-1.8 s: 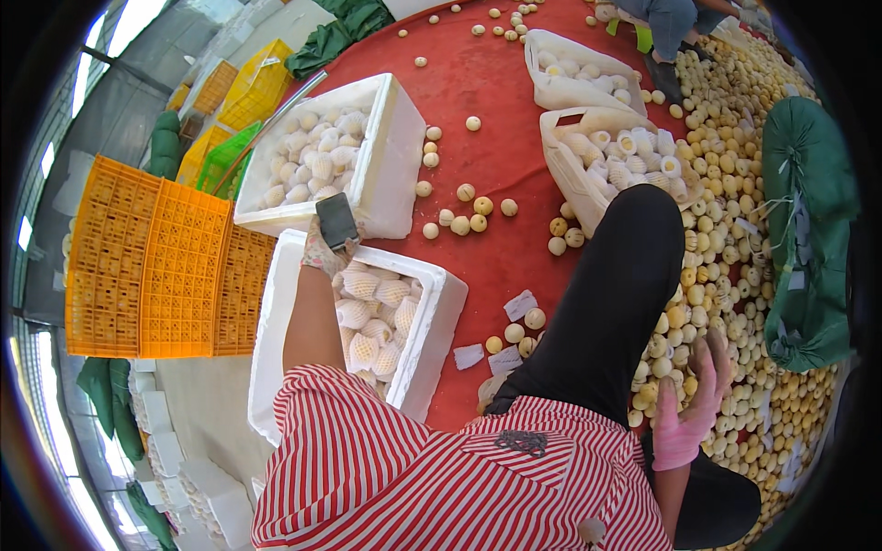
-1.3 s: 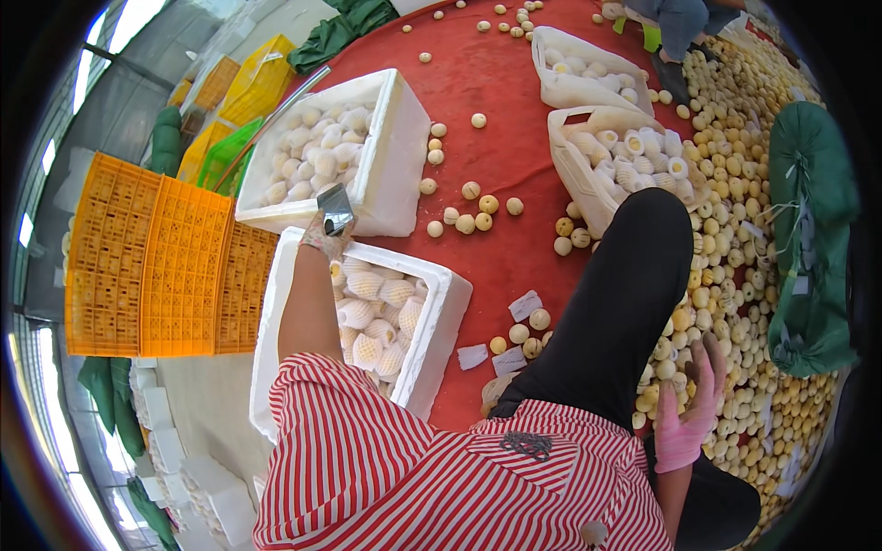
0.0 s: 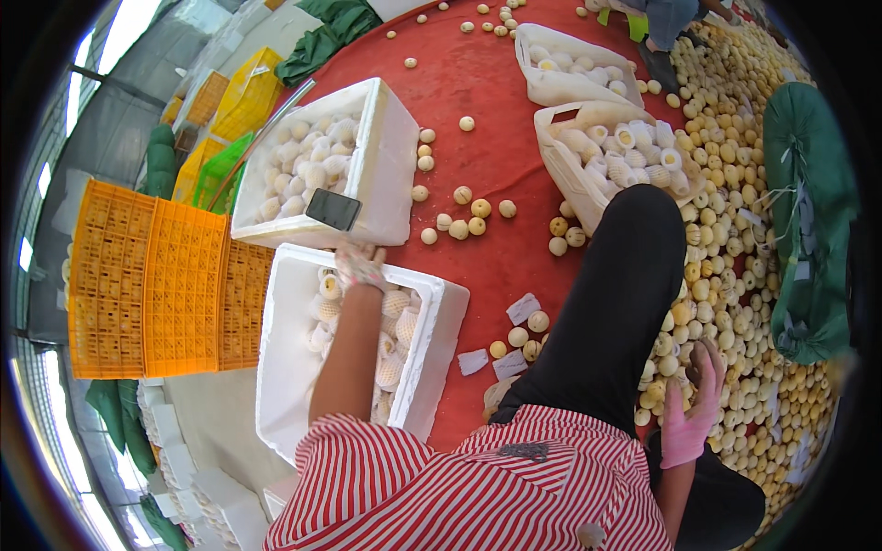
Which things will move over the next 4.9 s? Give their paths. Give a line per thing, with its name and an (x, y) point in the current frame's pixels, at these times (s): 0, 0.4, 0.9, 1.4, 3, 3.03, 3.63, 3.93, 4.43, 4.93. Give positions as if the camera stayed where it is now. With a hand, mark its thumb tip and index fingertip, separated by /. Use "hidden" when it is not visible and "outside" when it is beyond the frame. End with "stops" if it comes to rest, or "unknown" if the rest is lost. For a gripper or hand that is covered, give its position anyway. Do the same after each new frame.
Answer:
pale yellow round melon: hidden hidden hidden hidden (748, 196) (748, 196) (744, 243) (768, 279) (763, 331) (748, 307)
yellow round melon: hidden hidden hidden hidden hidden hidden hidden (757, 301) (755, 362) (748, 340)
white foam net sleeve: hidden hidden hidden hidden (786, 262) (784, 260) (769, 263) (754, 242) (772, 320) (754, 311)
left hand: (338, 235)/(347, 237) (674, 195)/(681, 189) (785, 220)/(780, 222) (751, 179)/(745, 187) (789, 268)/(782, 273) (789, 266)/(780, 272) (772, 262)/(763, 256) (761, 262)/(751, 236) (765, 341)/(769, 320) (744, 326)/(754, 283)
right hand: (676, 384)/(699, 347) (688, 367)/(706, 345) (787, 315)/(797, 311) (790, 267)/(798, 270) (750, 205)/(755, 189) (748, 206)/(753, 191) (741, 238)/(747, 245) (784, 288)/(757, 276) (782, 345)/(755, 327) (753, 331)/(752, 336)

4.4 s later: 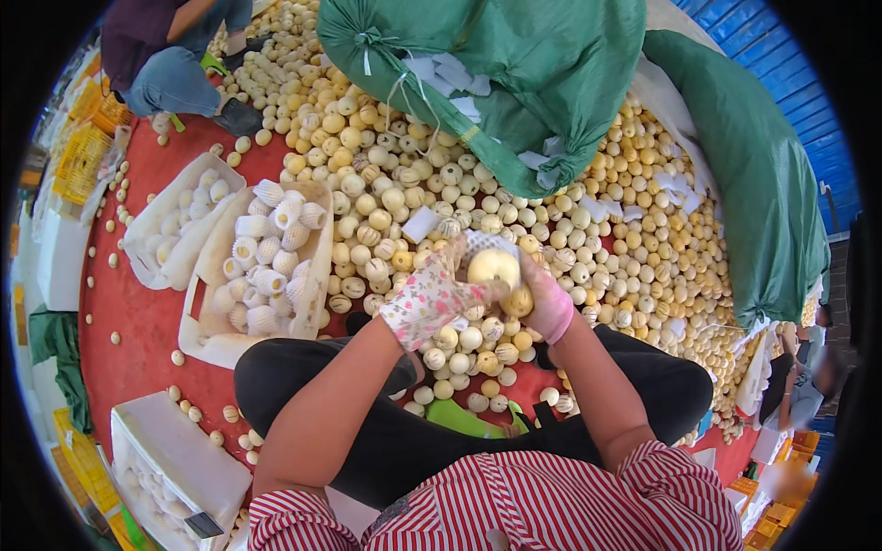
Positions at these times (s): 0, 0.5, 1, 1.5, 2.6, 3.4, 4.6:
pale yellow round melon: (492, 270) (452, 273) (428, 256) hidden hidden hidden hidden
yellow round melon: (517, 299) (486, 296) (456, 292) (462, 269) (483, 244) (538, 167) (490, 281)
white foam net sleeve: (491, 247) (462, 266) (430, 253) hidden hidden hidden hidden
white foam net sleeve: hidden hidden hidden hidden hidden (543, 148) (468, 260)
left hand: (499, 289)/(489, 247) (467, 293)/(436, 241) (438, 279)/(419, 233) (364, 244)/(354, 226) (376, 186)/(373, 167) (404, 184)/(393, 164) (454, 261)/(451, 247)
right hand: (528, 249)/(483, 268) (481, 286)/(489, 282) (444, 251)/(421, 237) (457, 228)/(427, 227) (487, 242)/(478, 225) (528, 176)/(538, 159) (484, 312)/(476, 251)

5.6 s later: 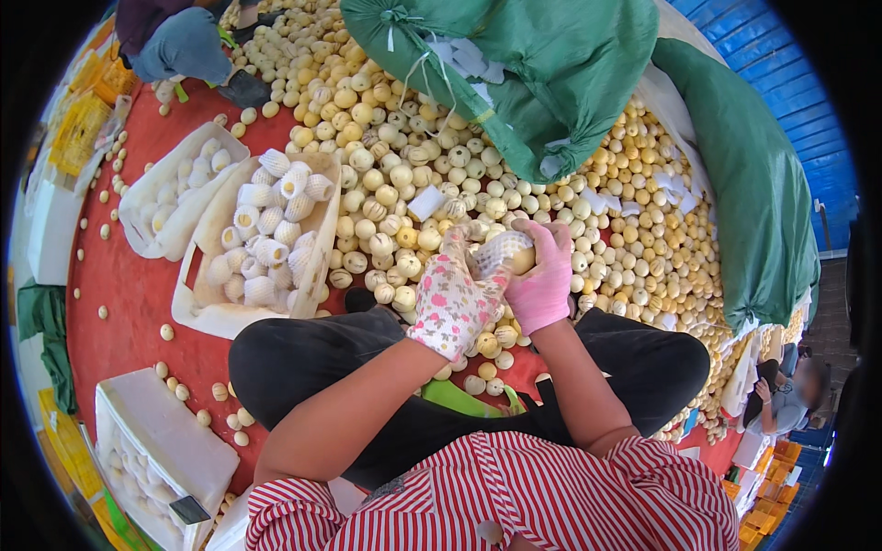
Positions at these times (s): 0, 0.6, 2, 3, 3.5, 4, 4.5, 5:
yellow round melon: (515, 256) (483, 287) (286, 156) hidden hidden hidden hidden hidden
yellow round melon: hidden hidden hidden hidden hidden (428, 270) (481, 264) (498, 268)
white foam net sleeve: (499, 252) (483, 285) (287, 151) hidden hidden hidden hidden hidden
white foam net sleeve: (427, 202) (427, 202) (448, 282) (474, 422) (474, 279) (431, 253) (471, 286) (489, 261)
left hand: (502, 271)/(474, 236) (485, 293)/(463, 257) (300, 181)/(268, 162) (200, 310)/(189, 264) (427, 137)/(420, 119) (421, 142)/(415, 133) (481, 264)/(475, 232) (471, 254)/(462, 254)
right hand: (501, 266)/(517, 223) (488, 305)/(479, 258) (463, 262)/(467, 258) (493, 424)/(489, 423) (481, 312)/(481, 294) (434, 274)/(432, 268) (511, 243)/(464, 261) (513, 261)/(491, 266)

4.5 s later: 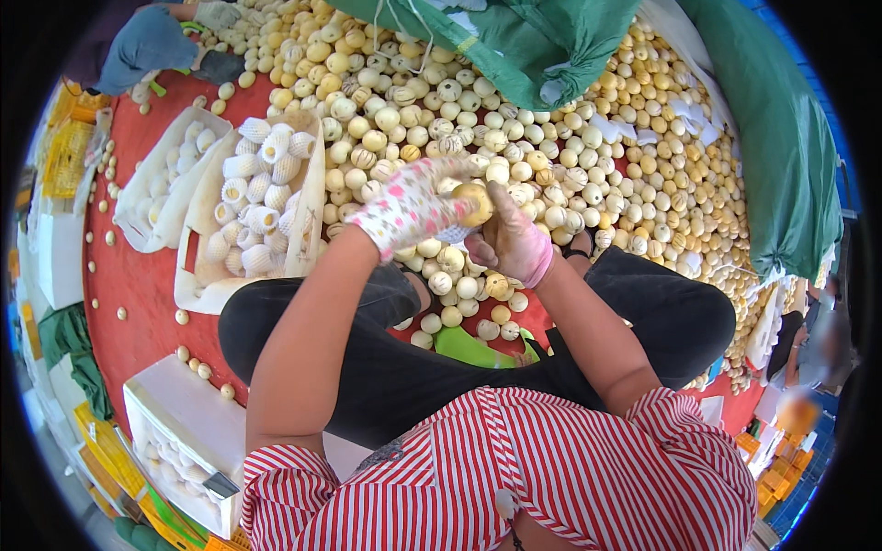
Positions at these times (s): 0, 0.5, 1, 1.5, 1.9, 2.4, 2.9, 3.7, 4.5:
yellow round melon: (471, 204) (491, 207) (493, 223) (459, 225) (437, 224) (275, 480) hidden hidden hidden
white foam net sleeve: (455, 231) (468, 194) (460, 214) (454, 222) (432, 220) (274, 472) hidden hidden hidden
left hand: (469, 204)/(462, 169) (459, 194)/(451, 194) (450, 212)/(449, 197) (478, 229)/(457, 195) (460, 222)/(450, 200) (268, 473)/(255, 471) (225, 446)/(211, 439) (452, 87)/(455, 83) (484, 129)/(481, 124)
right hand: (502, 178)/(453, 202) (506, 199)/(484, 205) (510, 221)/(487, 210) (478, 234)/(464, 209) (486, 218)/(473, 208) (515, 178)/(496, 170) (476, 211)/(467, 202) (519, 67)/(525, 58) (488, 79)/(503, 75)

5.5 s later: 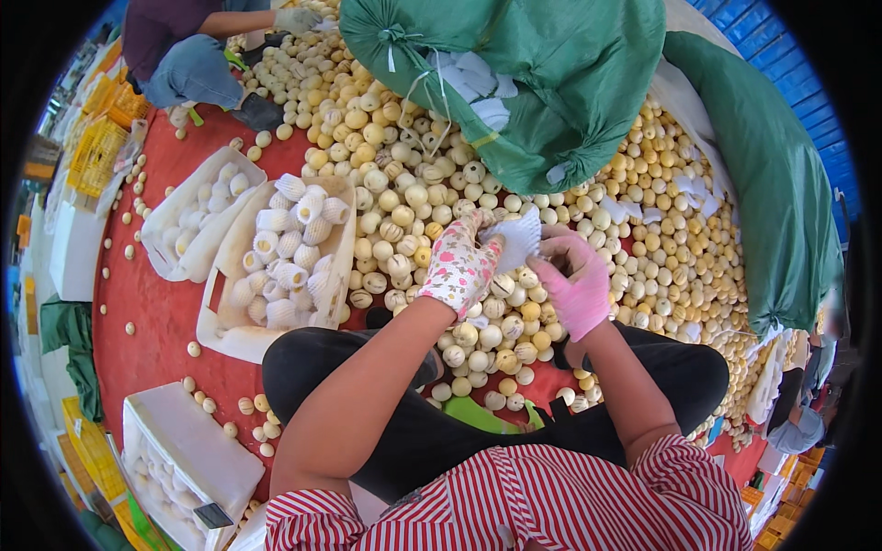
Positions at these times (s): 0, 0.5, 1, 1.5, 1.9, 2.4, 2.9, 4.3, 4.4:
pale striped round melon: hidden hidden hidden hidden hidden (422, 172) (492, 222) (538, 262) (532, 260)
white foam net sleeve: (514, 240) (507, 232) (529, 260) (531, 307) (544, 282) (543, 271) (564, 213) (538, 260) (531, 258)
left hand: (494, 242)/(481, 219) (487, 237)/(487, 218) (508, 266)/(508, 247) (495, 261)/(489, 251) (377, 145)/(355, 132) (425, 178)/(410, 150) (482, 196)/(485, 229) (533, 289)/(513, 279) (536, 292)/(515, 280)
right hand: (531, 264)/(540, 255) (526, 266)/(530, 250) (535, 277)/(539, 260) (540, 306)/(537, 318) (554, 289)/(548, 299) (551, 276)/(544, 289) (546, 260)/(552, 240) (527, 284)/(536, 242) (522, 280)/(534, 235)

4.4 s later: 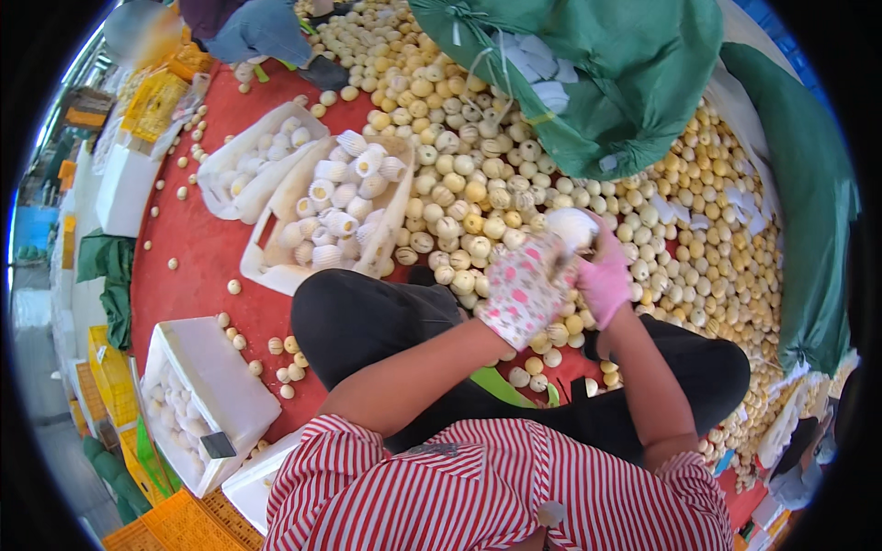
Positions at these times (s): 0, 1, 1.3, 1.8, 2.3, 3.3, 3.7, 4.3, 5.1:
pale striped round melon: (571, 231) (492, 215) (132, 368) hidden hidden hidden hidden hidden hidden
yellow striped round melon: hidden hidden (155, 374) (397, 204) (536, 203) (577, 127) (566, 196) (589, 227) (550, 197)
white foam net sleeve: (571, 229) (492, 215) (130, 367) hidden hidden hidden hidden hidden hidden
white foam net sleeve: hidden hidden hidden hidden hidden (556, 111) (554, 165) (559, 209) (548, 187)
left hand: (571, 261)/(552, 247) (504, 235)/(476, 188) (136, 359)/(146, 344) (331, 179)/(376, 172) (529, 195)/(521, 190) (510, 139)/(497, 129) (543, 174)/(539, 172) (539, 189)/(585, 199) (551, 210)/(522, 180)
right hand: (560, 248)/(576, 210) (584, 209)/(548, 190) (600, 234)/(576, 219) (525, 245)/(525, 200) (534, 219)/(539, 189) (573, 132)/(577, 128) (562, 215)/(582, 178) (600, 243)/(583, 204) (552, 227)/(576, 184)

